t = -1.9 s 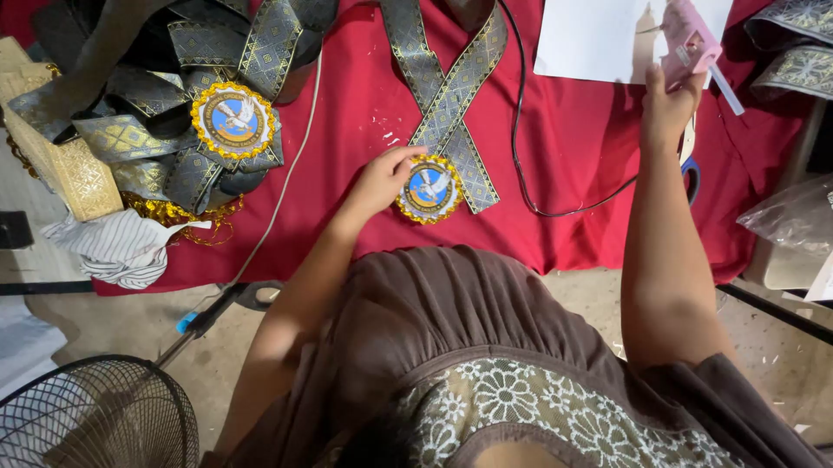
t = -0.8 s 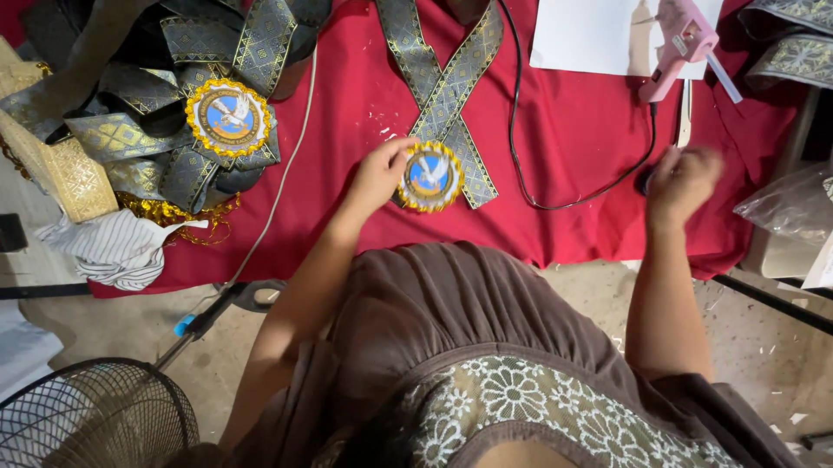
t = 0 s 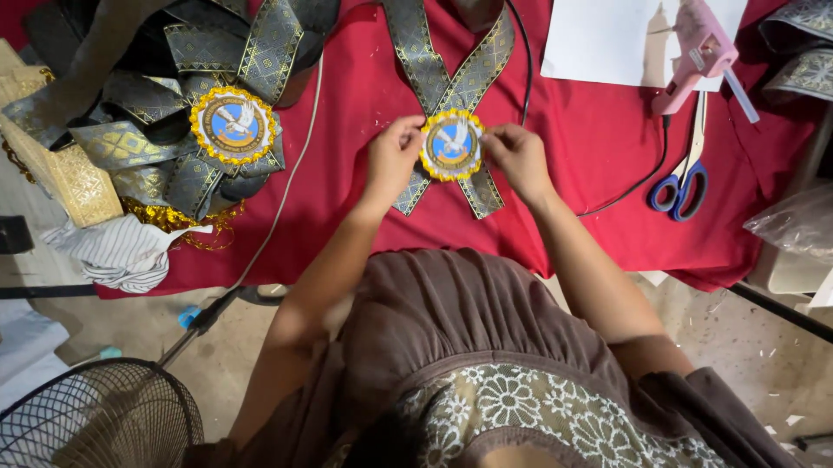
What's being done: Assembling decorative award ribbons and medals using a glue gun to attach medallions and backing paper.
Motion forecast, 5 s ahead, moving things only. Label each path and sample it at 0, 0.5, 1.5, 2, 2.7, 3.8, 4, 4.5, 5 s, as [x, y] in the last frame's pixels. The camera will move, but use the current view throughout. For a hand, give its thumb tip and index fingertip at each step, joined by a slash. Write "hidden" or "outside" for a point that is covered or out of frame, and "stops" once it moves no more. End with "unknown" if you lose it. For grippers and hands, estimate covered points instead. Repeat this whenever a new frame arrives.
round gold-trimmed eagle medallion: [452, 144] [447, 114] stops
left hand: [422, 134]/[422, 122] [418, 102]/[415, 92] [420, 99]/[419, 89] [421, 99]/[418, 89] [423, 98]/[420, 91] [423, 101]/[418, 92] [422, 101]/[418, 91] [423, 100]/[419, 92] [422, 95]/[423, 80]
right hand: [486, 137]/[484, 137] [478, 105]/[479, 104] [478, 102]/[483, 103] [479, 105]/[484, 104] stops

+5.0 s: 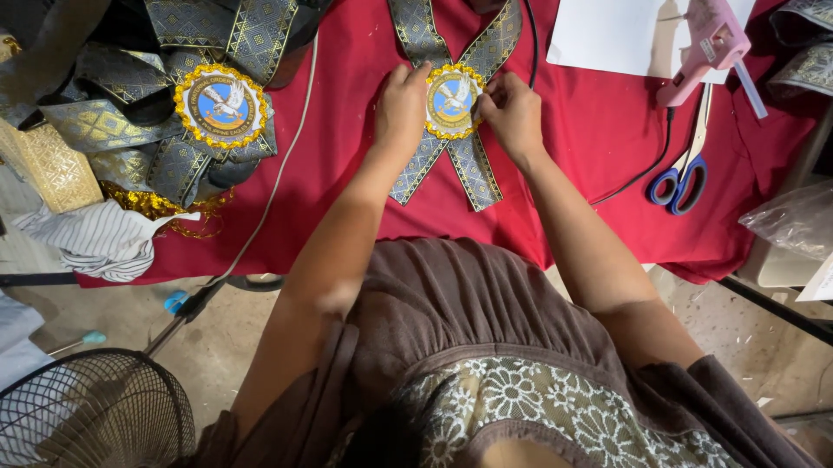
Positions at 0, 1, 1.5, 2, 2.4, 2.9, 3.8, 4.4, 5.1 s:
round gold-trimmed eagle medallion: [453, 100] [453, 100] [446, 109] [446, 109] [446, 109] [446, 109] [440, 116] stops
gray and gold patterned ribbon loop: [453, 74] [453, 74] [453, 74] [448, 79] [443, 82] stops
left hand: [424, 81]/[426, 64] [424, 85]/[424, 64] [414, 158]/[404, 128] [405, 184]/[393, 172] [395, 192]/[385, 176] [371, 190]/[362, 190] [419, 138]/[415, 104] [430, 145]/[420, 104] [431, 145]/[420, 100]
right hand: [485, 97]/[492, 94] [485, 97]/[493, 94] [487, 165]/[493, 144] [484, 209]/[482, 195] [492, 222]/[481, 205] [502, 229]/[495, 205] [458, 144]/[470, 103] [450, 149]/[461, 101] [448, 148]/[462, 103]

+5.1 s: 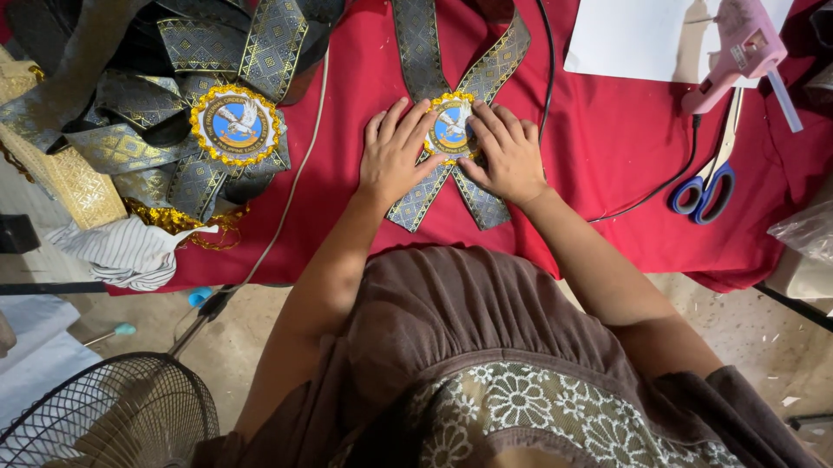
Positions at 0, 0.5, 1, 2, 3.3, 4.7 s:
left hand: [443, 156]/[432, 112] [443, 156]/[432, 108] [442, 154]/[430, 107] [443, 165]/[428, 106] [441, 192]/[439, 144] [412, 130]/[406, 129]
right hand: [460, 160]/[474, 116] [461, 161]/[475, 115] [458, 161]/[475, 115] [441, 153]/[448, 107] [469, 189]/[470, 148] [491, 125]/[488, 107]

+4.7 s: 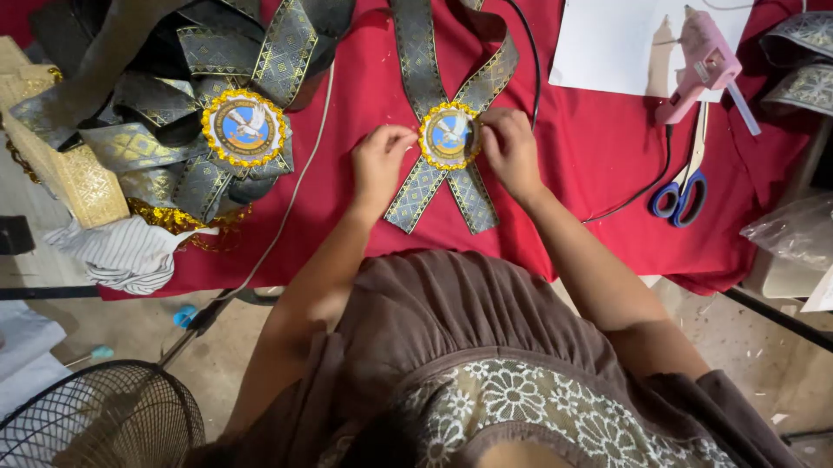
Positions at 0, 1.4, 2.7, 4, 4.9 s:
pink hot glue gun: [704, 62] [704, 62] [704, 62] [704, 62] [689, 35]
left hand: [412, 136]/[406, 135] [405, 128]/[394, 118] [444, 163]/[448, 149] [457, 175]/[446, 157] [441, 138]/[442, 128]
right hand: [485, 133]/[482, 117] [461, 138]/[468, 104] [471, 114]/[462, 111] [470, 150]/[459, 133] [678, 55]/[696, 46]

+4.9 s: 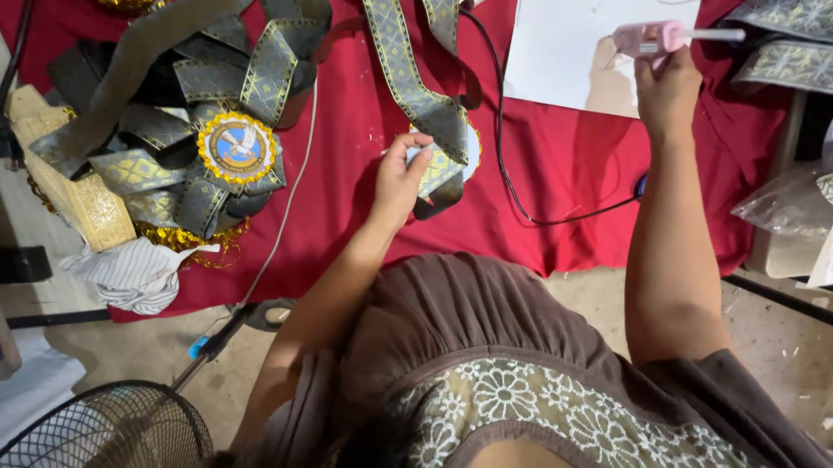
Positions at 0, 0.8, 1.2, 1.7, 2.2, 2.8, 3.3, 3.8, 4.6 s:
pink hot glue gun: [651, 39] [673, 73] [552, 121] [529, 122] [524, 124] [514, 145] [522, 146] [525, 144] [643, 77]
white paper sheet: [586, 52] [579, 62] [572, 72] stops
left hand: [429, 154]/[429, 145] [428, 153]/[430, 145] [425, 151]/[424, 144] [423, 152]/[422, 146] [421, 153]/[420, 148] [419, 150]/[417, 145] [416, 150]/[412, 143] stops
right hand: [644, 58]/[659, 48] [672, 90]/[659, 63] [558, 141]/[551, 133] [533, 138]/[532, 141] [526, 143]/[532, 150] [515, 168]/[523, 152] [522, 175]/[538, 147] [525, 168]/[535, 149] [639, 91]/[627, 80]

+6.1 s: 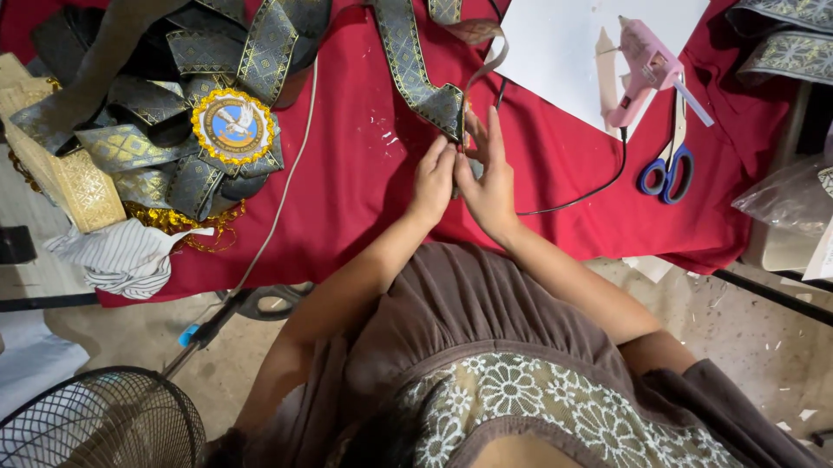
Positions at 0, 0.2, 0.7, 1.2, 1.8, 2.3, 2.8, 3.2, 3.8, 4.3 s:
round gold-trimmed eagle medallion: [465, 140] [468, 129] [462, 145] [454, 157] [450, 161] [451, 164] [432, 149] [431, 139] [425, 133] [417, 137]
gray and gold patterned ribbon loop: [439, 101] [440, 101] [440, 108] [435, 116] [431, 119] [431, 118] [427, 98] [444, 97] [448, 100] [441, 99]
left hand: [452, 146]/[463, 140] [445, 144]/[464, 143] [439, 137]/[449, 130] [431, 139]/[438, 134] [435, 145]/[438, 139] [436, 144]/[438, 142] [416, 145]/[424, 126] [439, 147]/[429, 131] [437, 142]/[427, 117] [429, 145]/[420, 118]
right hand: [461, 156]/[497, 105] [465, 159]/[485, 111] [489, 141]/[505, 117] [471, 148]/[473, 147] [465, 149]/[461, 143] [464, 146]/[457, 142] [465, 129]/[466, 135] [464, 120]/[464, 124] [465, 127]/[463, 128] [628, 75]/[654, 69]

